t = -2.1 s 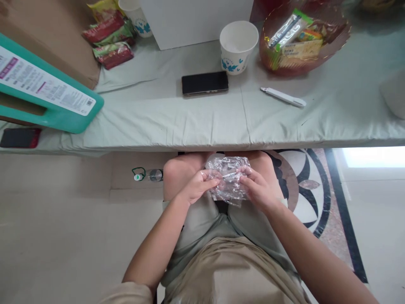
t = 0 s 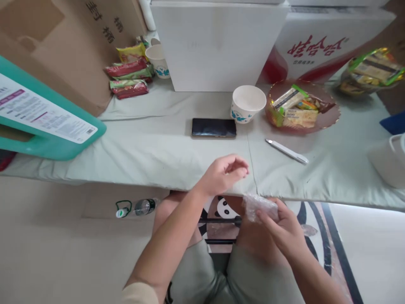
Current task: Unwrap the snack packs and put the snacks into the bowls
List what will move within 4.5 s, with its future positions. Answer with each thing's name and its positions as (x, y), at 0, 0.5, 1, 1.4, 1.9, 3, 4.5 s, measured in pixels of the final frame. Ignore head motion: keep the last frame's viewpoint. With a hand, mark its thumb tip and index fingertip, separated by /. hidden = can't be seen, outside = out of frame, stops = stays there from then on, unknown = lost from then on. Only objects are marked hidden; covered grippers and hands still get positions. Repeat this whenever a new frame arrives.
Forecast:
clear plastic wrap: (259, 208) (248, 94) (240, 106) hidden hidden hidden hidden
clear plastic wrap: (130, 88) (130, 88) (130, 88) (130, 88) (131, 99) (208, 147) (207, 151)
bunch of red and green snack bars: (130, 88) (130, 88) (130, 88) (130, 88) (130, 99) (208, 148) (206, 151)
white utility knife: (287, 151) (287, 151) (287, 151) (287, 151) hidden (281, 153) (223, 184)
left hand: (247, 173)/(246, 172) (193, 139)/(191, 150) (150, 138)/(150, 148) (146, 140)/(147, 151) (142, 142)/(144, 154) (210, 148)/(204, 134) (206, 142)/(193, 133)
right hand: (256, 208)/(259, 212) (254, 103)/(254, 100) (229, 95)/(232, 95) (143, 102)/(134, 91) (143, 111)/(144, 101) (282, 162)/(286, 154) (223, 195)/(219, 181)

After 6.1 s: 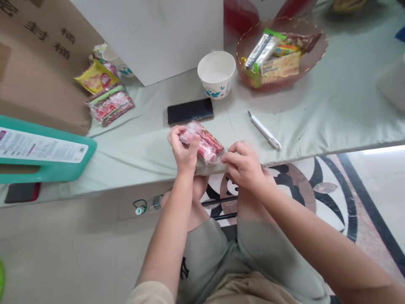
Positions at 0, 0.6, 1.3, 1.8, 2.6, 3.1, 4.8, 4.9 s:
clear plastic wrap: (204, 144) (207, 143) (205, 149) (199, 154) (183, 142) (214, 111) (213, 143) (214, 145)
bunch of red and green snack bars: (204, 143) (212, 144) (208, 148) (209, 147) (210, 139) (240, 133) (278, 59) (278, 59)
left hand: (199, 135)/(186, 129) (171, 142)/(169, 146) (193, 174)/(195, 177) (179, 155)/(171, 152) (163, 145)/(164, 152) (192, 74)/(199, 89) (170, 143)/(167, 152) (170, 143)/(167, 151)
right hand: (228, 158)/(219, 164) (255, 144)/(248, 146) (260, 145)/(250, 144) (199, 171)/(189, 173) (209, 157)/(202, 126) (239, 121)/(230, 123) (267, 82)/(280, 52) (258, 125)/(262, 105)

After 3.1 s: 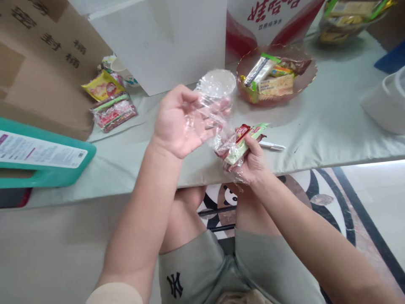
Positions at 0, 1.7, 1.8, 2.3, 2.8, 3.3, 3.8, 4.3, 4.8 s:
clear plastic wrap: (218, 122) (214, 152) (215, 154) (211, 152) (202, 160) (205, 163) (201, 159) (204, 158) (206, 167)
bunch of red and green snack bars: (241, 144) (277, 79) stops
left hand: (201, 90)/(206, 103) (172, 150)/(169, 159) (173, 150)/(169, 158) (176, 146)/(174, 148) (172, 167)/(167, 166) (185, 147)/(182, 146) (165, 127)/(166, 129) (209, 195)/(207, 186) (187, 198)/(192, 201)
right hand: (241, 132)/(232, 134) (267, 99)/(279, 74) (259, 137)/(262, 119) (237, 179)/(232, 168) (238, 177)/(232, 172) (243, 173)/(243, 178) (243, 173)/(244, 178) (244, 169)/(244, 178) (246, 183)/(252, 191)

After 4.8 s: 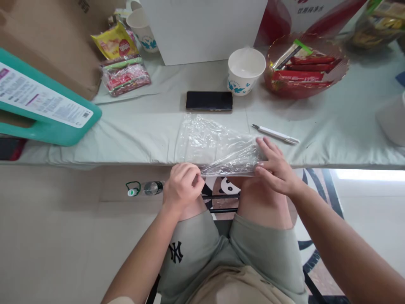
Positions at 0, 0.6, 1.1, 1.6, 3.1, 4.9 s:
clear plastic wrap: (218, 149) (232, 142) (233, 147) (228, 144) (233, 198) (228, 196)
left hand: (196, 176)/(200, 179) (185, 160)/(186, 167) (197, 129)/(194, 134) (192, 137)/(190, 130) unknown
right hand: (256, 168)/(259, 177) (288, 145)/(275, 159) (276, 142)/(273, 153) (242, 167)/(238, 156) (254, 179)/(252, 178) (246, 186)/(247, 181)

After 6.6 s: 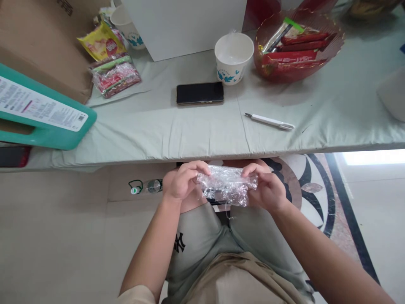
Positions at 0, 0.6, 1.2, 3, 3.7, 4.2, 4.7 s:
clear plastic wrap: (226, 185) (221, 183) (219, 182) (231, 66) hidden hidden hidden
left hand: (203, 171)/(207, 175) (211, 177)/(215, 167) (219, 180)/(223, 177) (186, 129)/(181, 139) (187, 127)/(182, 138) (174, 88)/(182, 106) (131, 91)/(129, 114)
right hand: (251, 170)/(244, 178) (227, 189)/(227, 180) (224, 183)/(223, 178) (206, 40)/(215, 52) (227, 134)/(240, 142) (226, 136)/(239, 146) (162, 103)/(165, 99)

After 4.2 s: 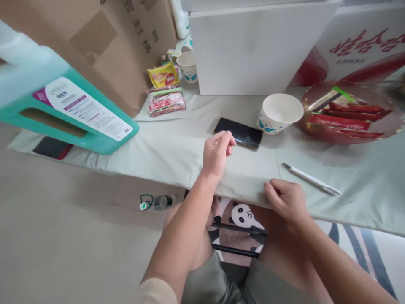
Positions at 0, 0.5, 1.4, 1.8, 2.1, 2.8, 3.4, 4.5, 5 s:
white utility knife: (311, 179) (311, 179) (311, 179) (311, 179) (311, 179) (311, 179) (311, 179) (343, 196) (285, 161)
plastic-wrapped pack of red snacks: (167, 103) (167, 103) (170, 114) (173, 116) (198, 135) (262, 158) (273, 157) (268, 161) (267, 160)
left hand: (230, 131)/(232, 148) (185, 122)/(176, 140) (164, 125)/(159, 140) (151, 125)/(153, 142) (191, 127)/(191, 118) (256, 150)/(248, 140) (275, 178)/(269, 146) (266, 171)/(268, 161) (270, 172)/(267, 161)
right hand: (265, 183)/(279, 198) (209, 137)/(212, 134) (174, 124)/(173, 105) (180, 131)/(177, 110) unknown

